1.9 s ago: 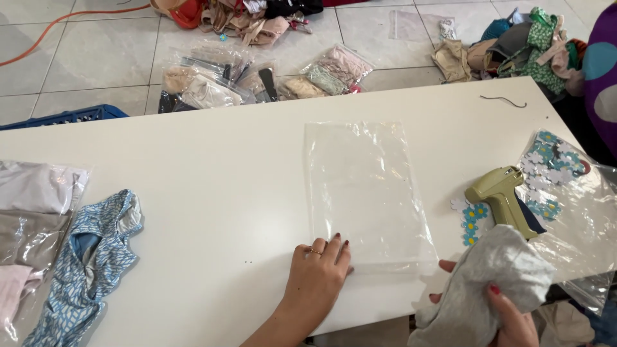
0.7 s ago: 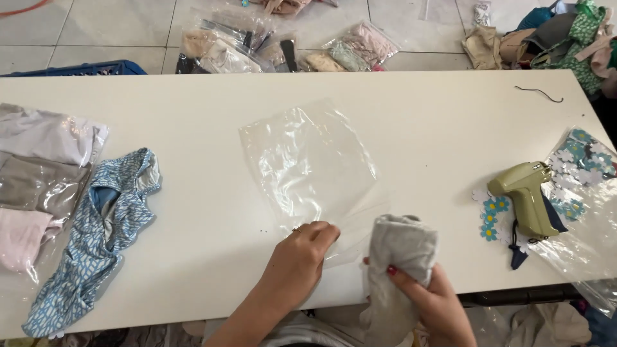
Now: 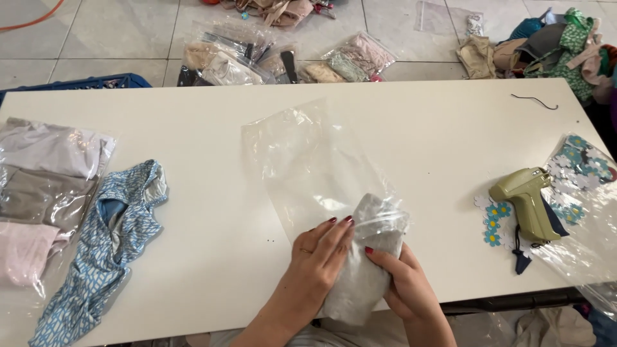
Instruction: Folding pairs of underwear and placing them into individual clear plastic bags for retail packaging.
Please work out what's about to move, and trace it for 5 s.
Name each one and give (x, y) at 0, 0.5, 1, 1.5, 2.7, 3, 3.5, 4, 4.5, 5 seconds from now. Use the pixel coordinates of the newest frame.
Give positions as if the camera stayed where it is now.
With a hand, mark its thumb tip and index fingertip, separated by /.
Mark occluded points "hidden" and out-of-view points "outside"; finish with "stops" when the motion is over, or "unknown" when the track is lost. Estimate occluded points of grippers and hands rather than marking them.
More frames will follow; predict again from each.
clear plastic zip bag: (320, 178) (315, 187) (316, 183) (314, 189) (324, 213) (326, 213) (324, 209) (316, 196) (317, 186) (320, 193)
folded grey underwear: (366, 258) (365, 238) (355, 212) (334, 215) (304, 182) (302, 167) (292, 161) (302, 147) stops
left hand: (343, 262)/(353, 230) (346, 281)/(366, 248) (353, 280)/(374, 247) (350, 281)/(368, 250) (369, 318)/(389, 290) (365, 312)/(386, 287) (358, 307)/(375, 282) (314, 284)/(338, 250) (314, 272)/(337, 240) (340, 286)/(363, 259)
right hand: (376, 255)/(367, 239) (367, 245)/(358, 233) (362, 257)/(360, 256) (362, 288)/(352, 272) (282, 217)/(286, 179) (279, 199)/(282, 160) (282, 201)/(285, 162) (336, 301)/(331, 264) (338, 279)/(322, 252) (278, 183)/(297, 145)

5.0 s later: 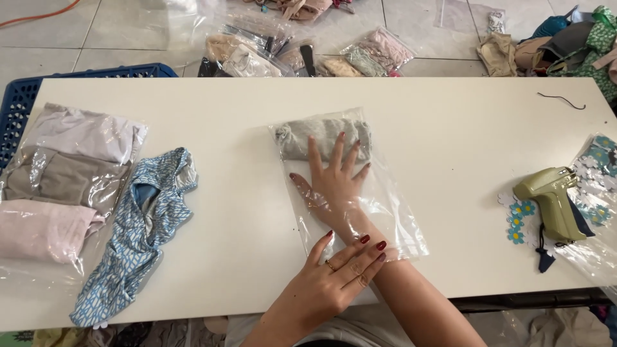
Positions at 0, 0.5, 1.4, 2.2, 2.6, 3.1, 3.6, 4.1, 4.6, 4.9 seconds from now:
clear plastic zip bag: (342, 189) (340, 185) (341, 183) (329, 181) (369, 180) (401, 173) stops
folded grey underwear: (323, 139) (320, 131) (325, 128) (327, 128) (348, 125) (383, 116) stops
blue patterned underwear: (139, 231) (139, 231) (139, 231) (136, 241) (230, 228) (269, 231) (290, 232) (320, 215) (318, 231) (305, 216)
left hand: (360, 282)/(384, 256) (360, 280)/(385, 255) (331, 277)/(351, 252) (195, 225)/(167, 198) (282, 233)/(265, 198) (285, 240)/(274, 207) (292, 206)/(289, 179) (316, 203)/(325, 187) (236, 173)/(229, 144) (281, 215)/(279, 195)
right hand: (294, 177)/(313, 139) (298, 164)/(309, 132) (344, 319)/(342, 277) (340, 258)/(348, 232) (384, 242)/(399, 218) (394, 253)/(399, 212) (329, 247)/(323, 218) (345, 219)/(350, 172) (401, 223)/(395, 189) (366, 212)/(367, 183)

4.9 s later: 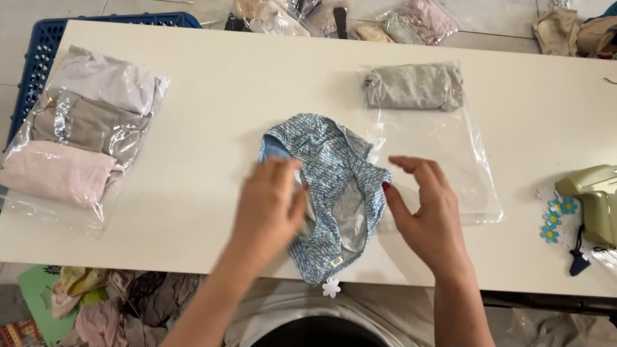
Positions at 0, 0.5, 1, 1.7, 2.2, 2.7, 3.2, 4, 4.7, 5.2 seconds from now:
blue patterned underwear: (326, 188) (323, 187) (321, 198) (284, 144) (298, 210) (303, 208) (304, 216) (337, 91) (285, 158) (306, 190)
left hand: (300, 189)/(300, 167) (323, 254)/(326, 231) (265, 228)/(264, 219) (143, 115)/(115, 81) (228, 275)/(229, 249) (230, 253)/(230, 244) (234, 242)/(231, 232) (218, 51)/(222, 40) (308, 257)/(303, 239) (295, 241)/(294, 234)
right hand: (387, 192)/(391, 162) (346, 229)/(342, 212) (388, 214)/(377, 186) (431, 98)/(425, 63) (380, 278)/(387, 254) (406, 235)/(411, 217) (398, 231)/(383, 208) (387, 204)/(389, 190) (339, 226)/(334, 209) (351, 257)/(358, 253)

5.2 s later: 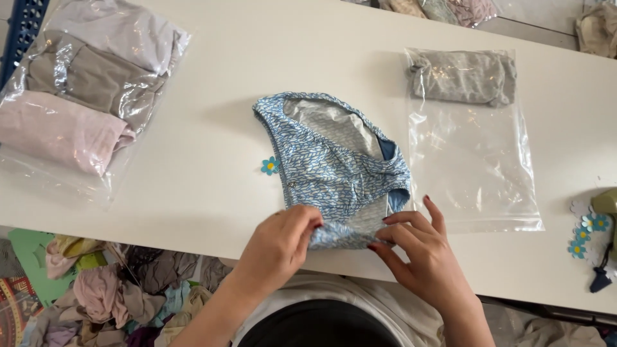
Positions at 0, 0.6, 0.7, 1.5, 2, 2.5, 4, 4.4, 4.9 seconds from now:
blue patterned underwear: (337, 172) (343, 169) (344, 170) (348, 180) (338, 190) (339, 186) (350, 191) (355, 186) (342, 187)
left hand: (317, 225)/(318, 218) (297, 155)/(295, 128) (289, 120)/(285, 92) (316, 209)/(321, 192) (314, 210)/(323, 187) (286, 179)/(283, 148) (298, 214)/(310, 204) (311, 174)/(317, 172) (323, 171)/(303, 159)
right hand: (373, 247)/(381, 244) (314, 262)/(313, 220) (304, 271)/(300, 226) (304, 266)/(304, 229) (363, 152)/(356, 145) (348, 213)/(329, 176) (385, 230)/(386, 217) (392, 180)/(397, 161) (340, 179)/(353, 141)

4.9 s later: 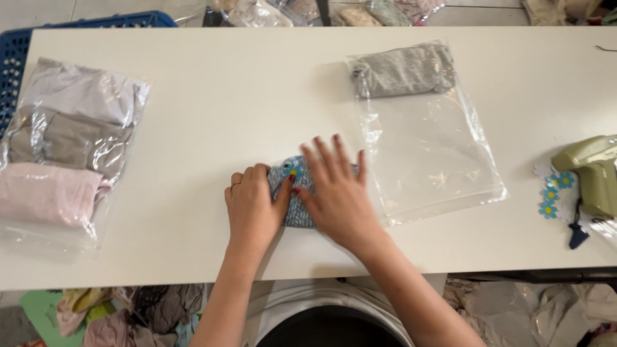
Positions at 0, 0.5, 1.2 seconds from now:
clear plastic zip bag: (422, 131) (422, 131) (419, 111)
blue patterned underwear: (308, 193) (321, 210) (444, 257)
left hand: (289, 182)/(270, 174) (308, 222)/(315, 208) (436, 204)/(433, 173)
right hand: (300, 186)/(307, 149) (324, 236)/(309, 179) (457, 259)/(444, 245)

